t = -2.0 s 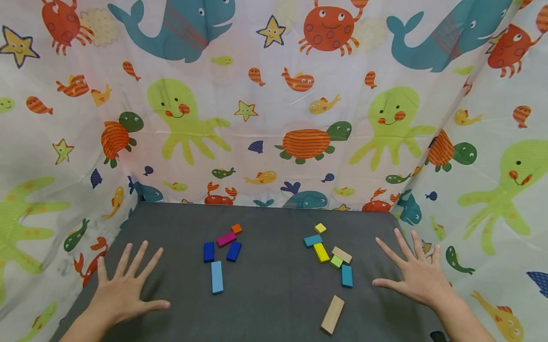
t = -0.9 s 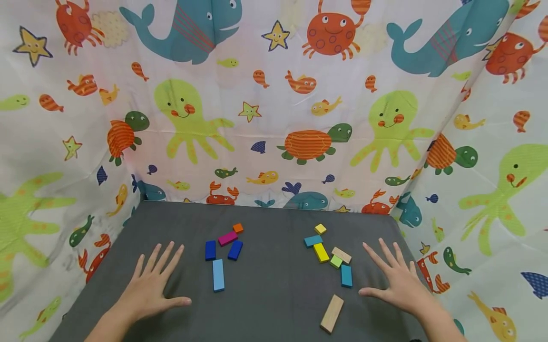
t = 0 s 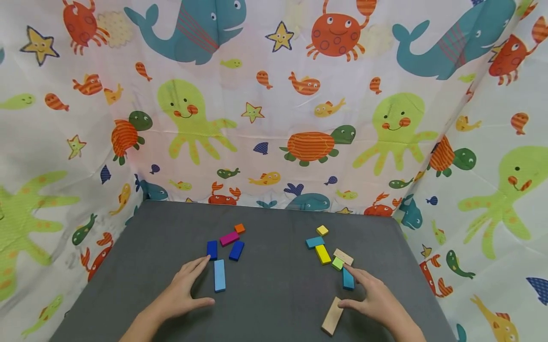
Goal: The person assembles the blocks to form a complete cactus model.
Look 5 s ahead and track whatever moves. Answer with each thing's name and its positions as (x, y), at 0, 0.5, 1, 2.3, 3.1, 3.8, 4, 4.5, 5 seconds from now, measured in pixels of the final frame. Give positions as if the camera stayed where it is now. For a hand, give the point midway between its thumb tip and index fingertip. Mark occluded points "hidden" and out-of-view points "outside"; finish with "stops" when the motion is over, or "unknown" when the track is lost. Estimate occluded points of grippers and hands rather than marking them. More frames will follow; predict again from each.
long light blue block: (219, 276) (219, 276) (219, 275) (259, 298) (279, 315) stops
long natural wood block: (333, 315) (333, 315) (332, 315) (331, 316) (329, 313) (308, 285) (301, 279) (287, 273) (281, 277)
left hand: (217, 274) (224, 275) (225, 272) (266, 296) (285, 313) stops
right hand: (341, 282) (334, 294) (331, 308) (330, 314) (327, 311) (307, 283) (300, 277) (287, 270) (280, 275)

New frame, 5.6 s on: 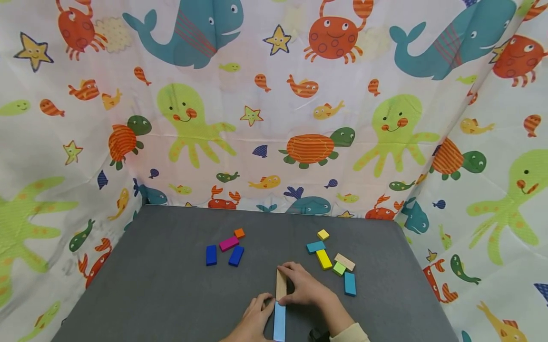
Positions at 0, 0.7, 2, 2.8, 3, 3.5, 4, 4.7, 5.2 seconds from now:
small lime green cube: (339, 268) (339, 268) (339, 268) (339, 268) (339, 268) (339, 269) (338, 271) (325, 260) (310, 255)
left hand: (283, 318) (285, 304) (292, 307) stops
right hand: (279, 282) (280, 273) (327, 266) (347, 279) (344, 274) (340, 269) (340, 270) (326, 259) (311, 256)

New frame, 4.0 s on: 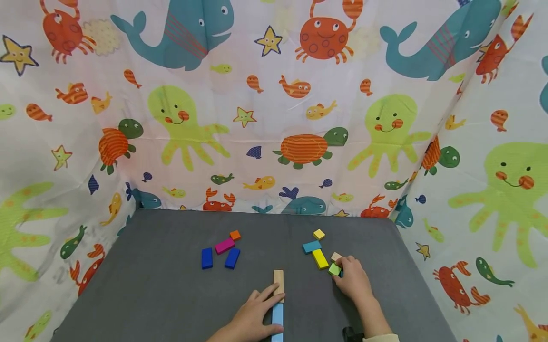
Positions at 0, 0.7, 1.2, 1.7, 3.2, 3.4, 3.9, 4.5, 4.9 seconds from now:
small lime green cube: (334, 270) (321, 259) (305, 254) (291, 254) (279, 263) stops
right hand: (336, 269) (321, 258) (306, 255) (292, 253) (281, 258) (283, 257) (303, 257) (319, 257) (319, 255)

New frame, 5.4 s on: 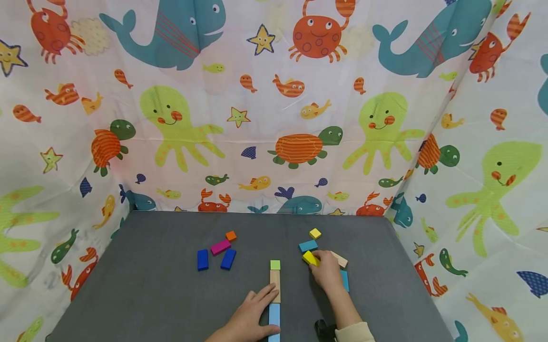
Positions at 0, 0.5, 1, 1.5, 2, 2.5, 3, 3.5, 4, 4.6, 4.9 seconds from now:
yellow rectangular block: (311, 259) (303, 262) (292, 272) (290, 276) stops
teal rectangular block: (308, 245) (308, 245) (308, 245) (308, 245) (308, 245) (306, 247) (306, 246) (307, 246) (303, 249) (298, 257) (297, 259)
right hand: (313, 257) (303, 260) (293, 270) (290, 274) (297, 256) (303, 246) (307, 242) (309, 244) (306, 247) (299, 255) (299, 258)

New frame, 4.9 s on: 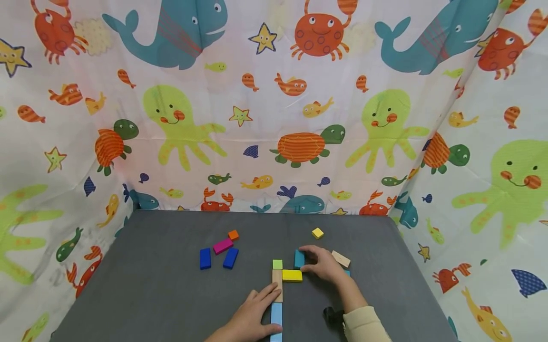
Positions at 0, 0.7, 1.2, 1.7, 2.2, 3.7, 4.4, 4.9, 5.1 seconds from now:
teal rectangular block: (348, 273) (348, 273) (348, 273) (348, 273) (348, 273) (348, 273) (345, 279) (328, 263) (316, 252)
right hand: (301, 257) (300, 259) (300, 258) (302, 257) (298, 259) (339, 257) (343, 280) (328, 261) (318, 250)

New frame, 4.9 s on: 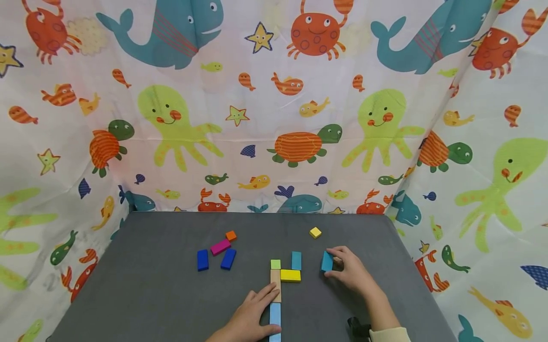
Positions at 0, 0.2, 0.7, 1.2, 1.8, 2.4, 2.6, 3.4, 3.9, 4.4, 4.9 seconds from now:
teal rectangular block: (327, 261) (315, 251) (299, 239) (297, 242) stops
dark blue rectangular block: (229, 258) (229, 258) (229, 258) (229, 258) (229, 258) (229, 258) (229, 258) (231, 259) (231, 259) (242, 252) (260, 241)
left hand: (286, 306) (285, 306) (284, 306) (284, 306) (285, 306) (285, 305) (284, 299) (235, 258) (236, 257) (246, 250) (263, 239)
right hand: (327, 260) (316, 249) (300, 237) (298, 240) (297, 239) (296, 251) (295, 256) unknown

